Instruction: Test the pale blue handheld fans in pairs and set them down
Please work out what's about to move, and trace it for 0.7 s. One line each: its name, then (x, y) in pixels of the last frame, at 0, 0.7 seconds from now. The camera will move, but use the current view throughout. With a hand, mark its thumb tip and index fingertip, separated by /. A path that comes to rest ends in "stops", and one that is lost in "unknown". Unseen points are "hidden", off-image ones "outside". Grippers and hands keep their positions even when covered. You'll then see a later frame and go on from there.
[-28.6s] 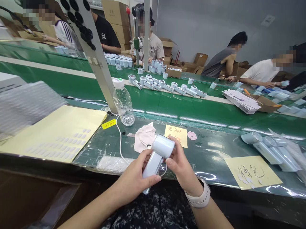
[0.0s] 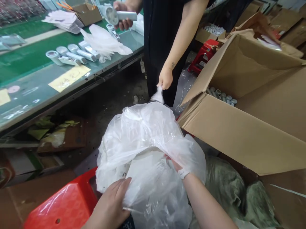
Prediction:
stack of bubble wrap pouches: (146, 180) (118, 178)
left hand: (123, 205)/(131, 180) (108, 175)/(107, 164)

